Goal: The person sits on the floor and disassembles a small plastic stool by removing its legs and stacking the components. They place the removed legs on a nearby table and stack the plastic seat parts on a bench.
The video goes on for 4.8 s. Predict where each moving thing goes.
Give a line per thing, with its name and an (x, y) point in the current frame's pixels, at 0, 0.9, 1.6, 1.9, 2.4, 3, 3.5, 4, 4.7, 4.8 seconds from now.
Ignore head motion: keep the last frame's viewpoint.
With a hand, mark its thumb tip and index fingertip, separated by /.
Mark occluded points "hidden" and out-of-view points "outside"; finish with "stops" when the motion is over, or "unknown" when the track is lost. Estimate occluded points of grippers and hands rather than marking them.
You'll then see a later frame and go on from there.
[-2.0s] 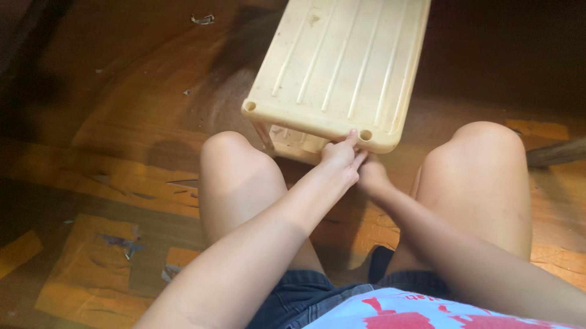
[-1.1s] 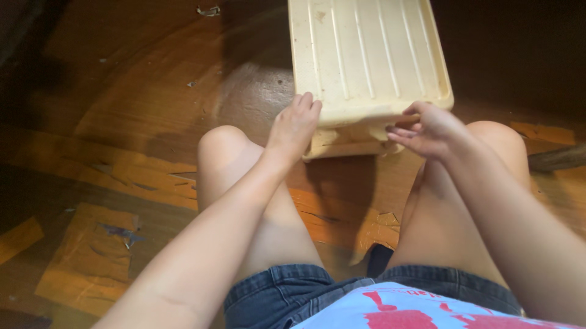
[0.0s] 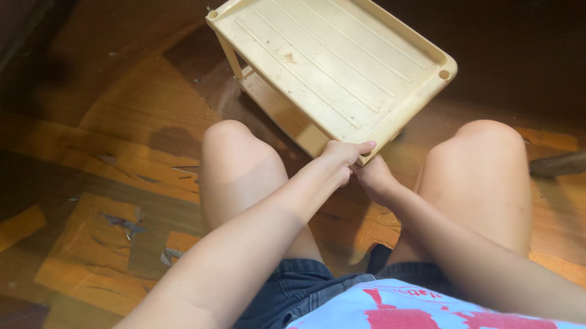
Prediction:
cream plastic ribbed top tray: (331, 64) (333, 57) (331, 57) (330, 57) (322, 56) (331, 31) outside (381, 24) (391, 46) (395, 47)
cream plastic base tray with legs: (298, 114) (299, 107) (297, 105) (297, 105) (291, 109) (317, 100) (433, 60) (481, 37) outside outside
left hand: (371, 143)/(365, 152) (370, 126)/(367, 133) (374, 125)/(363, 139) (371, 126)/(360, 139) (371, 129)/(361, 136) (380, 112)/(385, 77) (404, 14)/outside (449, 23)/(419, 23) (486, 61)/outside (491, 68)/outside
right hand: (347, 160)/(347, 151) (364, 148)/(361, 136) (361, 151)/(360, 146) (359, 152)/(358, 145) (356, 155)/(355, 146) (380, 120)/(381, 103) (481, 9)/outside outside (498, 42)/(482, 23) (503, 48)/(487, 29)

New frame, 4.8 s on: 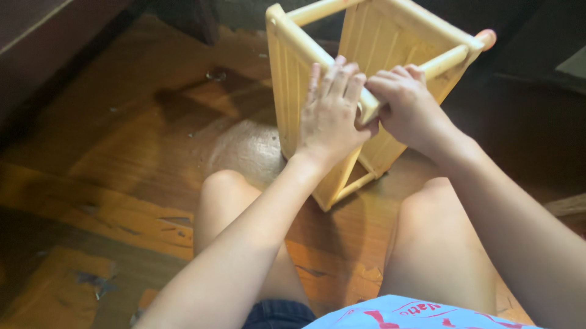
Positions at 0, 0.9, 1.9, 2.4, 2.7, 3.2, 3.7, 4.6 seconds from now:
cream plastic ribbed top tray: (307, 105) (307, 121) (301, 122) (266, 97) (247, 63) (261, 89) (271, 94) (273, 93)
cream plastic base tray with legs: (398, 64) (393, 75) (381, 71) (366, 94) (354, 99) (371, 97) (377, 110) (380, 110)
left hand: (375, 122)/(362, 73) (383, 134)/(371, 110) (382, 135)/(367, 113) (262, 91)/(266, 71) (266, 108)/(267, 81) (353, 103)/(358, 82) (372, 104)/(360, 96) (375, 104)/(371, 87)
right hand: (382, 109)/(367, 96) (408, 69)/(424, 88) (415, 64)/(434, 82) (374, 84)/(359, 94) (410, 124)/(407, 121) (426, 72)/(422, 77) (416, 84)/(420, 118) (428, 86)/(438, 117)

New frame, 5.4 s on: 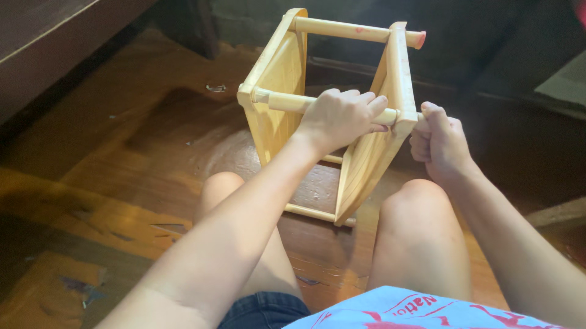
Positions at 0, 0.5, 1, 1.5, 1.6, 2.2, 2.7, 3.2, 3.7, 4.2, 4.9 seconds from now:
cream plastic ribbed top tray: (277, 110) (273, 114) (267, 107) (267, 101) (264, 102) (267, 110) (267, 118) (269, 113) (276, 119) (318, 70) (356, 97)
cream plastic base tray with legs: (375, 128) (374, 133) (375, 124) (373, 123) (370, 122) (371, 115) (368, 114) (366, 108) (368, 110) (359, 144) (346, 155)
left hand: (385, 130)/(371, 109) (389, 132)/(379, 112) (356, 124)/(335, 108) (343, 130)/(323, 113) (345, 130)/(324, 113) (339, 122)/(332, 107) (354, 136)/(329, 123) (289, 122)/(281, 102) (298, 183)/(283, 171) (299, 103)/(300, 83) (253, 132)/(238, 129)
right hand: (428, 105)/(439, 136) (432, 106)/(437, 133) (416, 139)/(403, 142) (391, 134)/(401, 142) (391, 129)/(401, 136) (393, 121)/(400, 123) (395, 123)/(402, 125) (394, 124)/(401, 121) (399, 116)/(403, 117) (409, 142)/(403, 143) (421, 137)/(414, 142)

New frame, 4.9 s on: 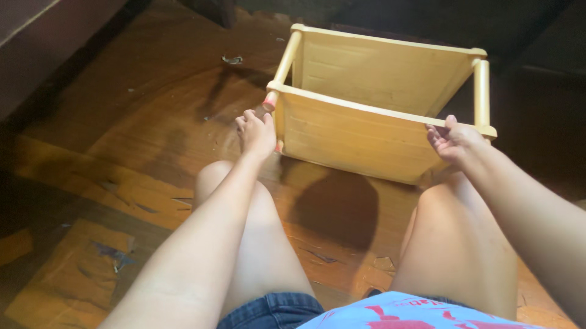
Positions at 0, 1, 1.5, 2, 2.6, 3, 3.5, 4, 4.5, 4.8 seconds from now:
cream plastic ribbed top tray: (380, 73) (368, 55) (383, 112) (384, 115) (398, 113) (397, 124) (363, 107) (359, 96) (370, 102) (372, 102)
cream plastic base tray with legs: (366, 137) (377, 138) (351, 181) (371, 177) (352, 181) (354, 201) (335, 198) (332, 191) (339, 193) (353, 194)
left hand: (268, 112)/(251, 110) (254, 104)/(251, 109) (301, 168)/(293, 157) (305, 178)/(303, 170) (315, 189)/(312, 175) (321, 197)/(327, 190) (271, 145)/(283, 146) (284, 146)/(292, 152) (301, 170)/(298, 161) (316, 181)/(321, 178)
right hand: (451, 117)/(441, 122) (446, 138)/(443, 132) (387, 157)/(390, 157) (339, 159)/(325, 163) (361, 165)/(346, 170) (376, 173)/(359, 174) (409, 145)/(391, 159) (388, 153)/(381, 151) (359, 161)/(335, 169) (383, 156)/(363, 169)

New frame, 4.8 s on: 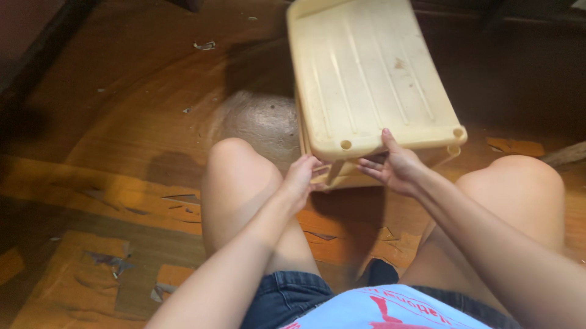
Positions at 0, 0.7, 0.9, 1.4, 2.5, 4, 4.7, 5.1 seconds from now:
cream plastic ribbed top tray: (371, 73) (368, 85) (384, 68) (361, 89) (351, 91) (385, 83) (412, 99) (417, 101)
cream plastic base tray with legs: (357, 172) (357, 165) (357, 149) (367, 175) (310, 162) (368, 162) (374, 188) (378, 191)
left hand: (318, 162)/(323, 159) (346, 155)/(351, 157) (351, 131)/(358, 136) (317, 162)/(321, 160) (344, 158)/(348, 161) (294, 152)/(284, 136) (323, 167)/(320, 151) (332, 171)/(330, 157)
right hand: (386, 129)/(366, 145) (351, 179)/(349, 169) (350, 180)/(348, 173) (346, 192)/(343, 185) (438, 103)/(435, 93) (427, 130)/(413, 132) (396, 165)/(389, 159) (405, 165)/(399, 158)

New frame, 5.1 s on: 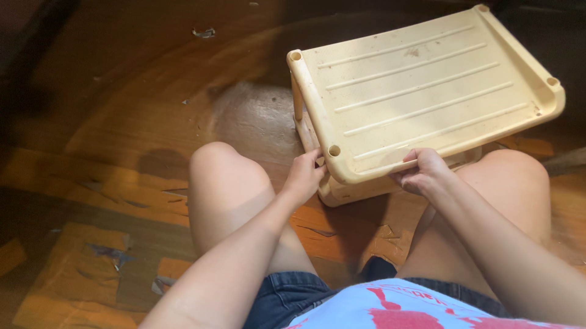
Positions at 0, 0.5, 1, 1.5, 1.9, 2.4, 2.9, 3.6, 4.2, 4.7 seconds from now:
cream plastic ribbed top tray: (419, 93) (407, 88) (394, 86) (383, 92) (382, 88) (353, 88) (360, 94) (369, 83) (356, 83) (328, 111)
cream plastic base tray with legs: (377, 185) (375, 178) (358, 170) (350, 170) (341, 164) (314, 165) (330, 174) (335, 169) (349, 176) (349, 176)
left hand: (331, 164)/(329, 150) (337, 163)/(334, 146) (333, 164)/(341, 159) (345, 150)/(344, 152) (348, 144)/(351, 150) (343, 155)/(347, 162) (274, 109)/(274, 113) (271, 116)/(281, 119) (320, 136)/(314, 144) (365, 178)/(369, 152)
right hand: (405, 159)/(399, 151) (370, 153)/(368, 152) (374, 169)/(362, 159) (369, 171)/(353, 166) (344, 181)/(339, 172) (357, 188)/(347, 182) (384, 172)/(386, 156) (398, 171)/(405, 141) (403, 157)/(401, 128) (389, 147)/(382, 145)

